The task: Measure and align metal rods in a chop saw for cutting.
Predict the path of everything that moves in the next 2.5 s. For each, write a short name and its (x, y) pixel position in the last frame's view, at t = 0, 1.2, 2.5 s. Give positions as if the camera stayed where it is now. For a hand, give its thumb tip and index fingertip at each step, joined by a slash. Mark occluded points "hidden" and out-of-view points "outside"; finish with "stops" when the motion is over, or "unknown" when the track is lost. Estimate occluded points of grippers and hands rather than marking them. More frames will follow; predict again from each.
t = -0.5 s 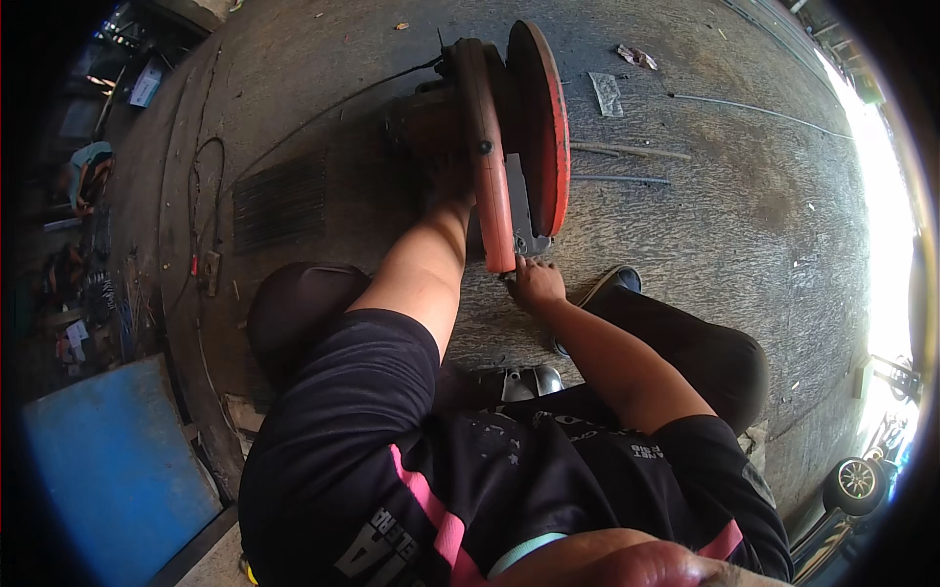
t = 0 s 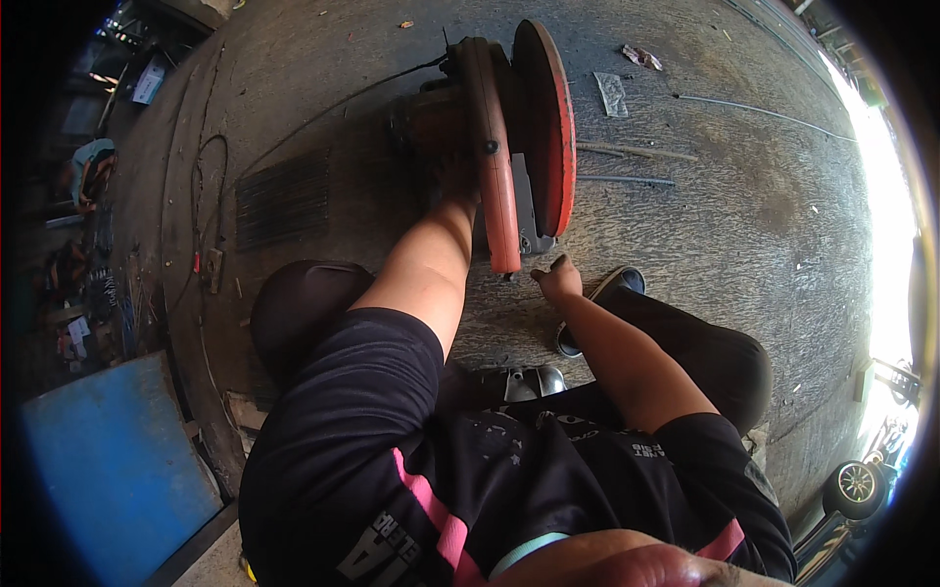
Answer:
red chop saw head with handle and blade guard: (513, 132) (513, 120) (523, 43)
right hand: (532, 268)/(544, 268) (541, 225)/(565, 224) (507, 273)/(529, 268)

